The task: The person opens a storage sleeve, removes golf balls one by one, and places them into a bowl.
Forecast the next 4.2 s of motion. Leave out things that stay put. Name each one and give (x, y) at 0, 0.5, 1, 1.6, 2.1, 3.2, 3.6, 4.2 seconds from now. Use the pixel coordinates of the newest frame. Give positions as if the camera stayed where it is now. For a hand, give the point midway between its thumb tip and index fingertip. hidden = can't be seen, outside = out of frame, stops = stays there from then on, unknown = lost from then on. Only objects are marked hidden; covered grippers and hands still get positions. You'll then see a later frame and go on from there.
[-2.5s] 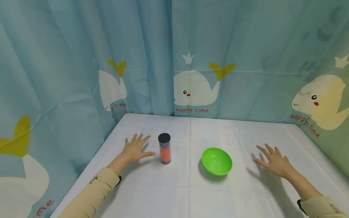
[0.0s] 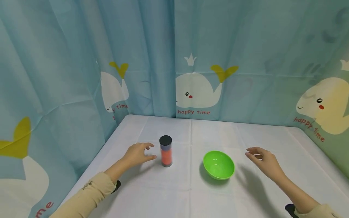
clear plastic golf ball sleeve: (166, 153) (166, 153) (166, 153) (166, 153) (169, 154) (183, 152) (184, 153) (182, 156)
black round cap: (165, 140) (165, 140) (165, 140) (165, 141) (171, 142) (195, 148) (197, 150) (201, 153)
blue golf ball: (166, 147) (166, 147) (166, 147) (166, 147) (170, 148) (188, 151) (189, 152) (192, 155)
left hand: (155, 152) (160, 149) (165, 147) (170, 152) (174, 153) (191, 156) (193, 157) (193, 159)
right hand: (247, 154) (240, 150) (231, 150) (222, 152) (216, 151) (206, 151) (204, 152) (201, 154)

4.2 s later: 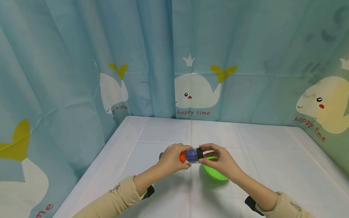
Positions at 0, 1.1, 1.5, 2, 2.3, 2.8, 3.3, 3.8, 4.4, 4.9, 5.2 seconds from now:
clear plastic golf ball sleeve: (181, 156) (180, 159) (181, 158) (181, 159) (181, 161) (178, 161) (174, 159) (173, 158) (172, 156) stops
black round cap: (200, 154) (199, 158) (199, 155) (201, 157) (201, 159) (203, 164) (200, 173) (195, 182) (193, 187) (190, 189) (192, 189)
blue golf ball: (191, 156) (190, 159) (190, 157) (191, 158) (190, 161) (186, 160) (181, 158) (178, 158) (177, 155) stops
left hand: (192, 159) (192, 163) (194, 160) (192, 160) (191, 163) (187, 163) (182, 160) (179, 160) (179, 157) stops
right hand: (200, 155) (198, 160) (199, 157) (200, 157) (200, 160) (202, 164) (199, 173) (194, 182) (191, 188) (190, 191) (190, 191)

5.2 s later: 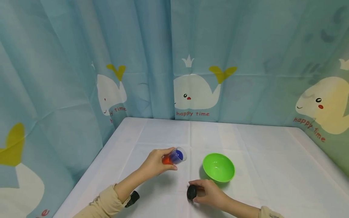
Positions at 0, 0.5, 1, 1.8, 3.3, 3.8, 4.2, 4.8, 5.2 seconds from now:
clear plastic golf ball sleeve: (171, 158) (172, 159) (173, 159) (173, 160) (179, 156) (179, 152) (177, 148) (176, 146) (175, 141)
blue golf ball: (176, 157) (178, 158) (178, 158) (178, 159) (186, 155) (189, 152) (189, 152) (188, 151) (187, 148)
left hand: (177, 159) (178, 160) (179, 161) (179, 161) (187, 158) (189, 154) (190, 154) (187, 150) (185, 147)
right hand: (191, 194) (194, 198) (196, 197) (197, 193) (199, 162) (201, 155) (201, 151) (199, 151) (197, 148)

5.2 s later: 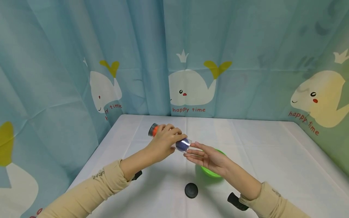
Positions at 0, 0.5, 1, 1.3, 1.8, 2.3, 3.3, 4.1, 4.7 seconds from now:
clear plastic golf ball sleeve: (170, 138) (169, 135) (168, 137) (167, 141) (169, 144) (168, 145) (169, 147) stops
blue golf ball: (182, 144) (184, 144) (187, 145) (188, 148) (191, 149) (192, 149) (198, 151) (205, 154) (207, 156)
left hand: (180, 144) (179, 139) (179, 141) (178, 144) (179, 147) (178, 147) (177, 147) (174, 149) (174, 149)
right hand: (192, 144) (190, 143) (191, 143) (192, 146) (193, 147) (194, 147) (200, 148) (205, 151) (206, 153)

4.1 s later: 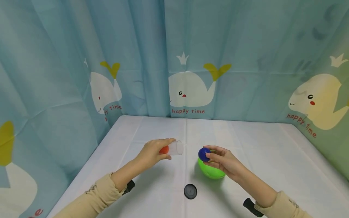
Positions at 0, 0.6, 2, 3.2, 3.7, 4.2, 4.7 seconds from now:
blue golf ball: (204, 154) (206, 156) (206, 160) (208, 165) stops
left hand: (174, 150) (174, 149) (172, 152) (170, 155) stops
right hand: (204, 152) (205, 154) (204, 162) (205, 167) stops

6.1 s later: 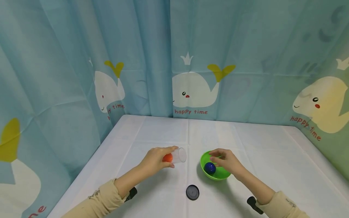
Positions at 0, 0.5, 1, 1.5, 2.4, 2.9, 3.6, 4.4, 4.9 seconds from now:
clear plastic golf ball sleeve: (170, 157) (170, 157) (171, 157) (172, 157) (174, 153) (175, 151) (177, 148) (177, 146) (176, 141)
left hand: (176, 158) (177, 158) (177, 158) (179, 157) (184, 155) (186, 153) (188, 152) (187, 151) (186, 145)
right hand: (209, 158) (209, 154) (207, 155) (207, 154) (205, 155) (203, 156) (200, 155) (199, 152) (196, 148)

